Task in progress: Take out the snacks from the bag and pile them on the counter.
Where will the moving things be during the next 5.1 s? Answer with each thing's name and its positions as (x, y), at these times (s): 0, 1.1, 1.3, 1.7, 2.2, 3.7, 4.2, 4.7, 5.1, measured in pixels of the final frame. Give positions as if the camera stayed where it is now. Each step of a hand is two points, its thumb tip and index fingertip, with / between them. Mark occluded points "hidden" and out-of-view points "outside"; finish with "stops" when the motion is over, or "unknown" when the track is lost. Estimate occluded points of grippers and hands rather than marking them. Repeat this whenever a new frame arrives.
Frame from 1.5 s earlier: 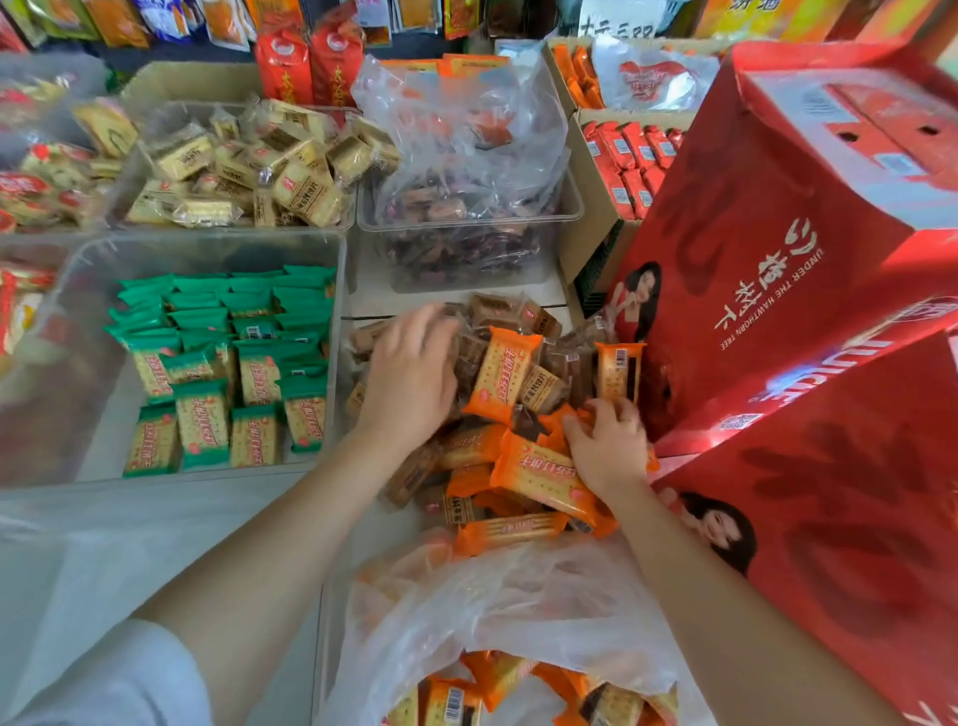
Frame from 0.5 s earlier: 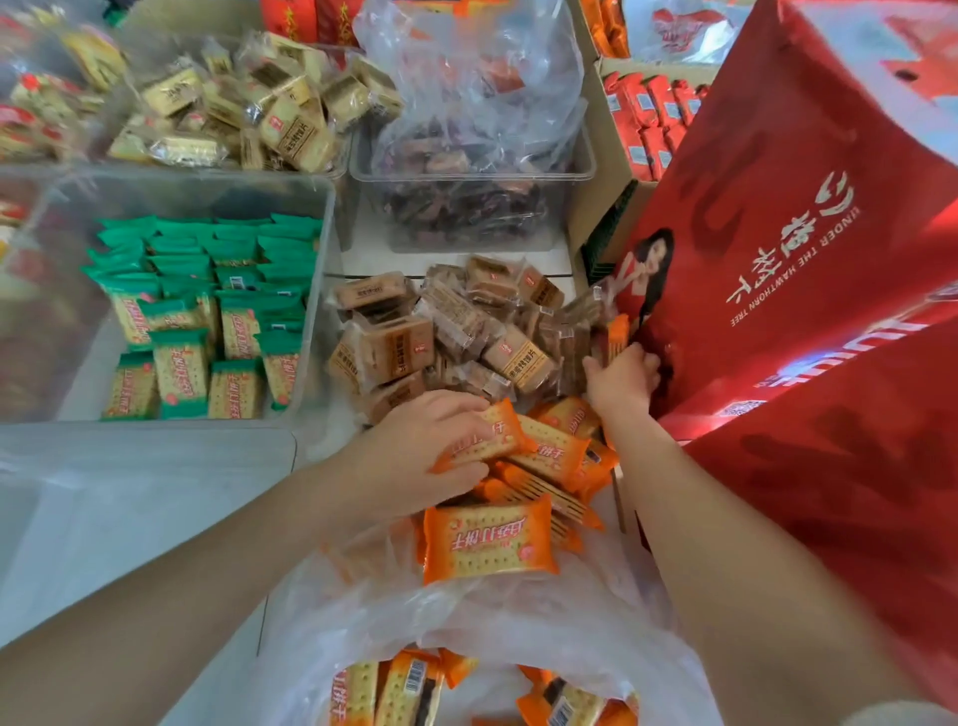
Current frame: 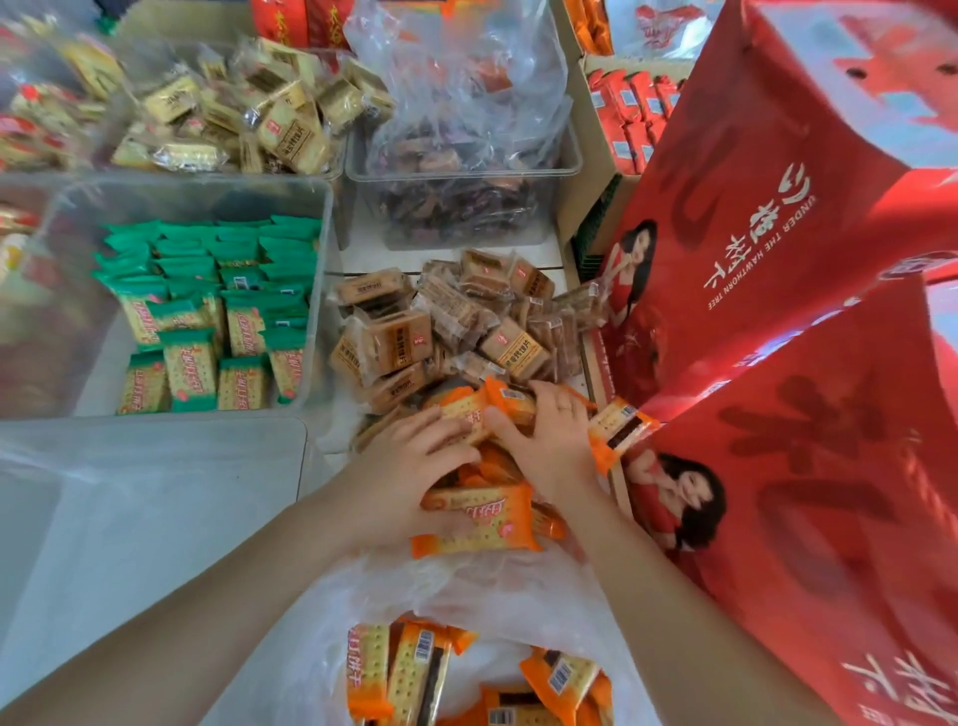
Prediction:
translucent white plastic bag: (449, 629) (449, 629) (449, 629) outside outside (536, 706) (536, 706) (526, 691) (540, 698)
orange biscuit packet: (461, 415) (440, 449) (437, 444) hidden hidden hidden hidden hidden hidden
orange biscuit packet: (617, 428) (614, 426) (578, 418) (594, 491) hidden hidden hidden hidden hidden
handful of orange biscuit packets: hidden hidden hidden hidden hidden (461, 600) (448, 571) (412, 474) hidden
handful of orange biscuit packets: hidden hidden hidden hidden hidden (547, 644) (473, 417) (483, 439) (483, 439)
left hand: (478, 525)/(482, 454) (456, 488)/(440, 399) (435, 494)/(432, 404) (460, 587)/(464, 574) (451, 643)/(505, 569) (444, 668)/(452, 574) (421, 617)/(409, 558) (401, 477)/(394, 416) (499, 579)/(525, 510)
right hand: (489, 409)/(528, 381) (546, 428)/(561, 400) (528, 454)/(555, 420) (529, 565)/(526, 558) (647, 589)/(605, 519) (556, 663)/(562, 599) (487, 419)/(489, 360) (541, 579)/(545, 528) (618, 488)/(593, 457)

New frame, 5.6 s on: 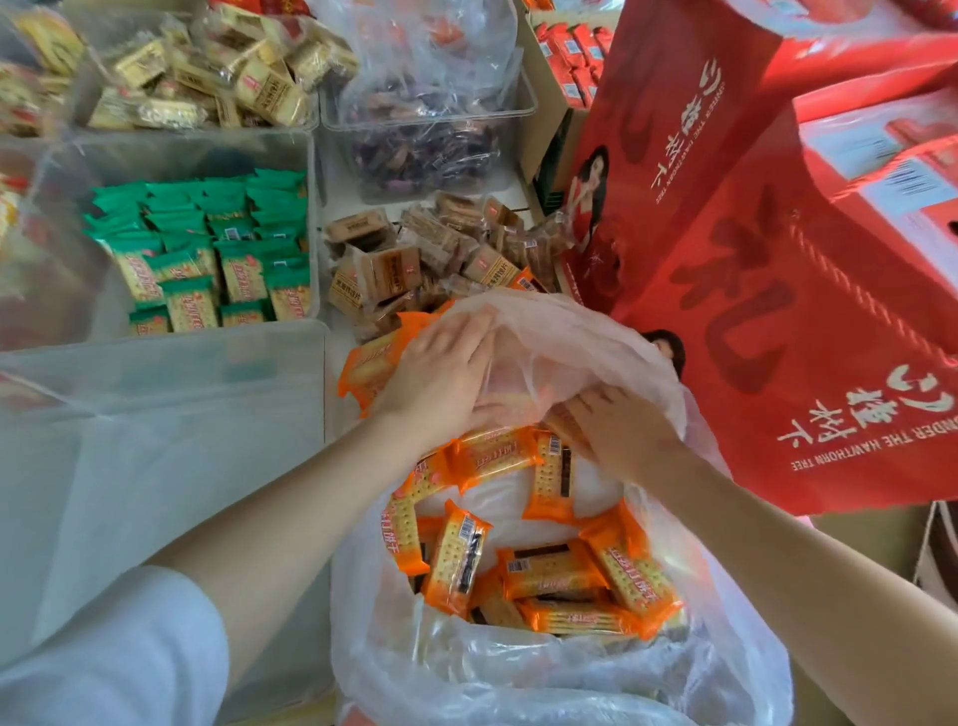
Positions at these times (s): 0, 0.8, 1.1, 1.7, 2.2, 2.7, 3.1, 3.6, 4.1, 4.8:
translucent white plastic bag: (546, 524) (538, 537) (514, 531) (526, 544) (535, 563) (535, 532) (545, 542) (520, 528) stops
stack of orange biscuit packets: hidden hidden (459, 463) (437, 485) (579, 410) (571, 280) (578, 313) stops
handful of orange biscuit packets: hidden hidden hidden hidden hidden hidden (536, 501) (529, 499) (531, 502) (510, 438)
handful of orange biscuit packets: hidden hidden hidden hidden hidden hidden hidden (628, 571) (615, 562) (545, 586)
left hand: (496, 416)/(481, 328) (482, 343)/(490, 339) (453, 351)/(466, 346) (439, 369)/(450, 365) (441, 397)/(463, 375) (441, 489)/(461, 483) (547, 541)/(542, 481) (572, 575)/(559, 469) (525, 525)/(517, 478) (515, 457)/(499, 402)
right hand: (577, 441)/(572, 392) (534, 552)/(526, 502) (454, 500)/(456, 430) (439, 474)/(419, 438) (550, 456)/(599, 387) (545, 300)/(600, 277) (585, 378)/(577, 336) (637, 607)/(651, 583) (593, 652)/(603, 529) (552, 582)/(524, 534)

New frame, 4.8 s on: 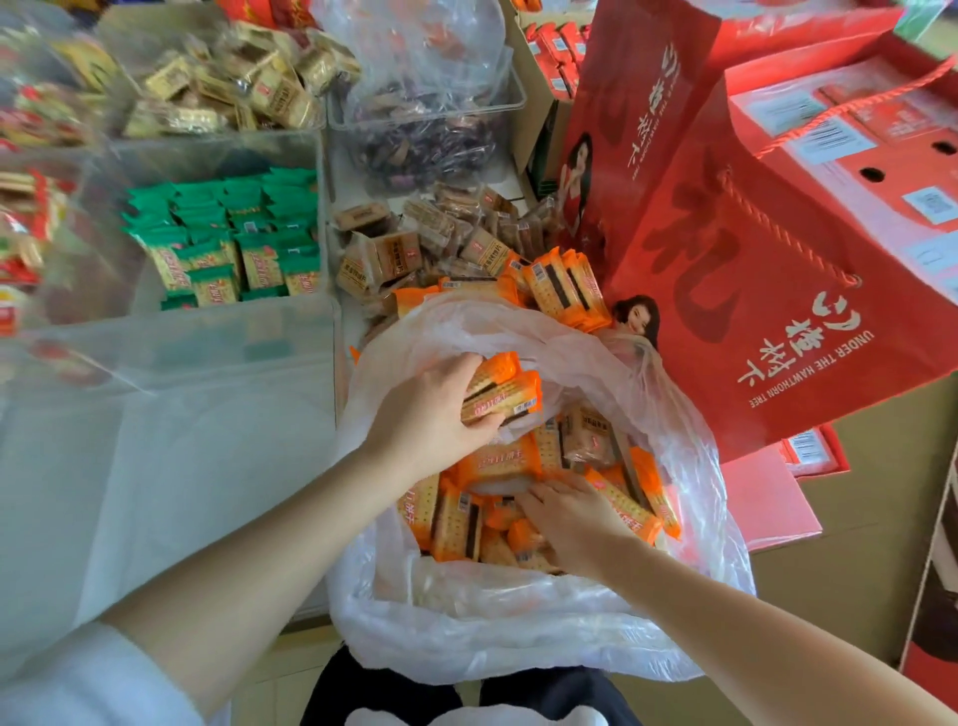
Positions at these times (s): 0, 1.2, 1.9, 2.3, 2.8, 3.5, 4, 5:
handful of orange biscuit packets: (498, 389) (405, 295) (380, 307) (380, 307) (380, 307) (380, 307) hidden hidden
handful of orange biscuit packets: (539, 536) (480, 250) (489, 252) stops
handful of orange biscuit packets: hidden hidden hidden (492, 542) (495, 534) (508, 424) (381, 259) (412, 304)
handful of orange biscuit packets: hidden hidden hidden (563, 525) (545, 522) (580, 356) (448, 259) (477, 287)
left hand: (502, 404)/(488, 357) (408, 284)/(409, 255) (486, 496)/(480, 462) (481, 536)/(447, 484) (519, 537)/(462, 481) (524, 456)/(490, 401) (394, 285)/(372, 234) (507, 463)/(502, 452)
right hand: (546, 532)/(519, 489) (488, 251)/(495, 217) (576, 523)/(563, 452) (564, 550)/(530, 488) (557, 534)/(525, 482) (564, 366)/(579, 323) (441, 286)/(455, 239) (572, 450)/(605, 415)

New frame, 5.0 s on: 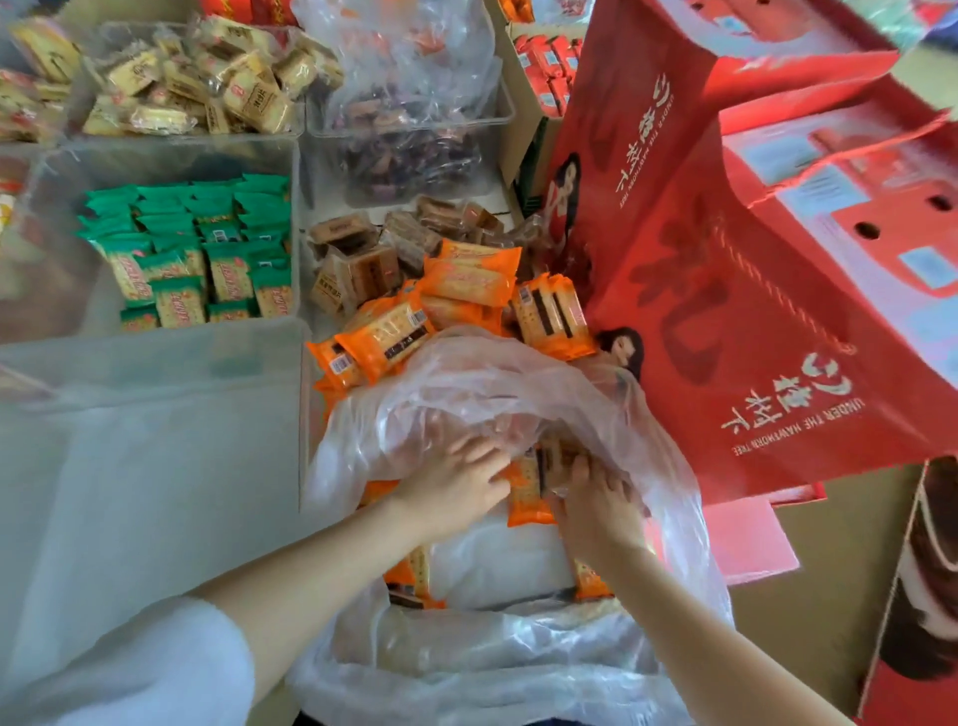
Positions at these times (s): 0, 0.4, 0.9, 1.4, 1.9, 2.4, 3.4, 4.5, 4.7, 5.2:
translucent white plastic bag: (509, 539) (501, 533) (495, 545) (483, 485) (508, 523) (509, 510) (511, 496) stops
brown snacks in clear wrappers: (561, 464) (528, 514) (497, 374) (372, 232) (380, 273) (380, 273) (380, 273) (380, 273) (380, 273) hidden
handful of orange biscuit packets: hidden hidden hidden hidden hidden hidden (467, 481) (413, 478) (397, 437) (377, 273)
handful of orange biscuit packets: hidden hidden hidden hidden hidden hidden (573, 536) (514, 470) (502, 455) (491, 427)
left hand: (483, 497)/(478, 485) (443, 441)/(457, 420) (495, 386)/(486, 336) (385, 250)/(367, 220) (432, 496)/(460, 439) (413, 380)/(418, 362) (493, 510)/(463, 452) (445, 534)/(418, 477) (420, 484)/(411, 451) (385, 297)/(355, 251)
right hand: (551, 481)/(586, 445) (540, 544)/(529, 486) (533, 347)/(499, 362) (494, 340)/(491, 334) (528, 322)/(497, 298) (570, 457)/(565, 453) (576, 547)/(588, 513) (499, 488)/(551, 453) (485, 479)/(544, 436) (470, 466)/(466, 391)

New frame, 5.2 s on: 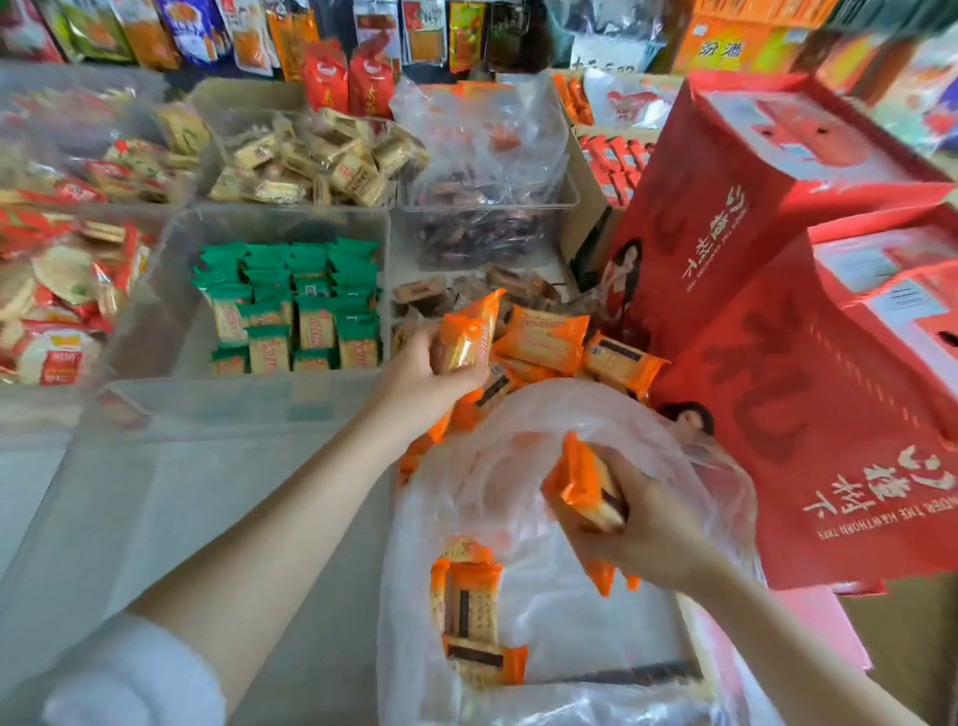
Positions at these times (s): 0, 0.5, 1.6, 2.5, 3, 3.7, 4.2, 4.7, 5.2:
translucent white plastic bag: (561, 561) (561, 561) (557, 599) (570, 572) (586, 583) (588, 614) (616, 657) (607, 675) (607, 675)
handful of orange biscuit packets: (465, 337) (462, 353) (424, 385) stops
handful of orange biscuit packets: (590, 491) (533, 327) (580, 353) stops
handful of orange biscuit packets: hidden hidden (495, 655) (580, 601) (605, 609) (605, 609) (601, 606) (577, 579) (620, 564)
handful of orange biscuit packets: hidden hidden hidden hidden hidden hidden hidden (453, 591) (470, 605)
left hand: (492, 362)/(466, 320) (491, 370)/(445, 307) (466, 443)/(484, 394) (462, 488)/(476, 414) (383, 722)/(405, 713) outside outside (475, 648)/(462, 583) (475, 682)/(447, 603)
right hand: (561, 527)/(563, 455) (550, 349)/(542, 295) (510, 628)/(473, 609) (574, 621)/(567, 541) (459, 655)/(410, 628) (473, 703)/(429, 668) (497, 701)/(482, 629) (588, 620)/(599, 577) (634, 615)/(631, 541)

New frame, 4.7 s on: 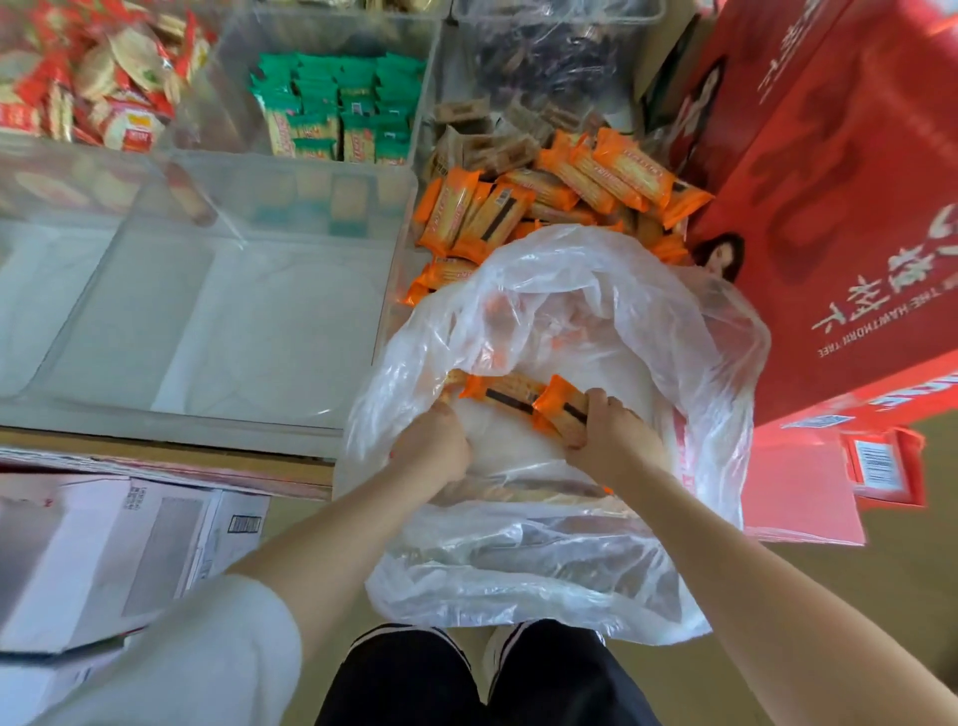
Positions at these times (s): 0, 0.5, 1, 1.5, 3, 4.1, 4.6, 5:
translucent white plastic bag: (554, 434) (554, 434) (554, 434) (554, 434) (540, 407) (567, 426) (560, 433) (551, 438)
handful of orange biscuit packets: (569, 412) (608, 391) (615, 358) (641, 342) (609, 159) stops
handful of orange biscuit packets: (449, 397) (463, 412) (573, 416) (574, 410) (437, 191) stops
orange biscuit packet: hidden hidden (467, 383) (467, 383) (467, 383) (480, 404) (482, 431) (601, 233)
left hand: (455, 434)/(455, 387) (451, 461)/(437, 396) (551, 447)/(564, 377) (554, 433)/(538, 395) (493, 261)/(489, 197) (456, 273)/(469, 270) (484, 293)/(479, 310) (493, 322)/(509, 302)
right hand: (565, 436)/(587, 406) (603, 421)/(618, 361) (607, 384)/(627, 331) (631, 368)/(649, 314) (597, 303)/(592, 262) (508, 445)/(497, 409) (492, 437)/(486, 391) (628, 242)/(636, 230)

